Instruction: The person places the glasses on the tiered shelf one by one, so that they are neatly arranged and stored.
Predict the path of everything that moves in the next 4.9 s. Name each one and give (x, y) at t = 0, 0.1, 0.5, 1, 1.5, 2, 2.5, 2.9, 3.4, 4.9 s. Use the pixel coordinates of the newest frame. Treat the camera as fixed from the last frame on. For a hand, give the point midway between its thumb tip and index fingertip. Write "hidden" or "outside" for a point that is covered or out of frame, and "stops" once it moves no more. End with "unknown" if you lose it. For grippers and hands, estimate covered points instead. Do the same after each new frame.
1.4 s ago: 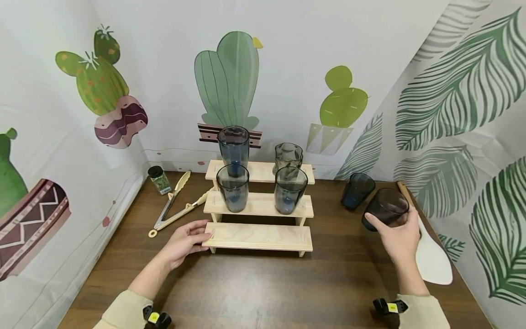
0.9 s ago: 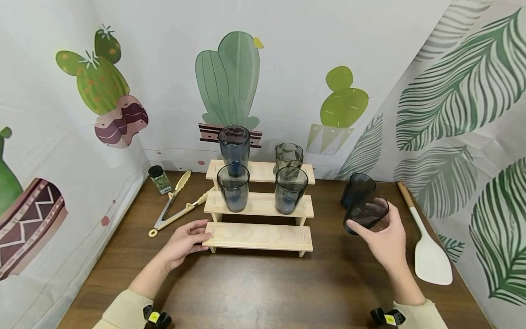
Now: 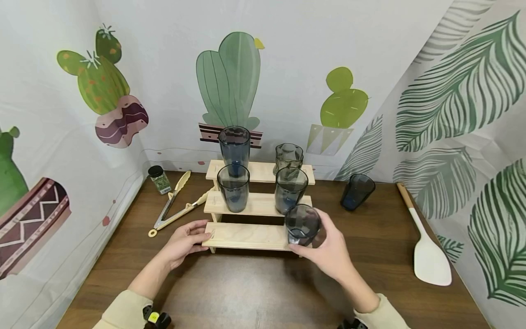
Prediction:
smoky blue-gray glass tumbler: (302, 226) (293, 227) (259, 226) (239, 225) (233, 225) stops
right hand: (300, 228) (290, 229) (258, 229) (239, 228) (234, 227) (235, 227) (255, 233) (301, 231) (356, 199) (361, 192)

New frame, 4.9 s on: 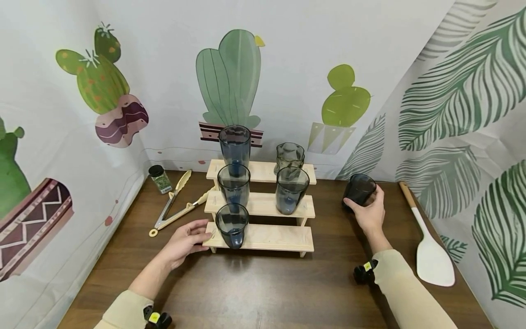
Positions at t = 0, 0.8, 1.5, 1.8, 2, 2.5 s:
smoky blue-gray glass tumbler: (359, 192) (357, 197) (332, 218) (315, 225) (306, 226) hidden
right hand: (363, 191) (359, 196) (332, 219) (317, 227) (308, 229) unknown

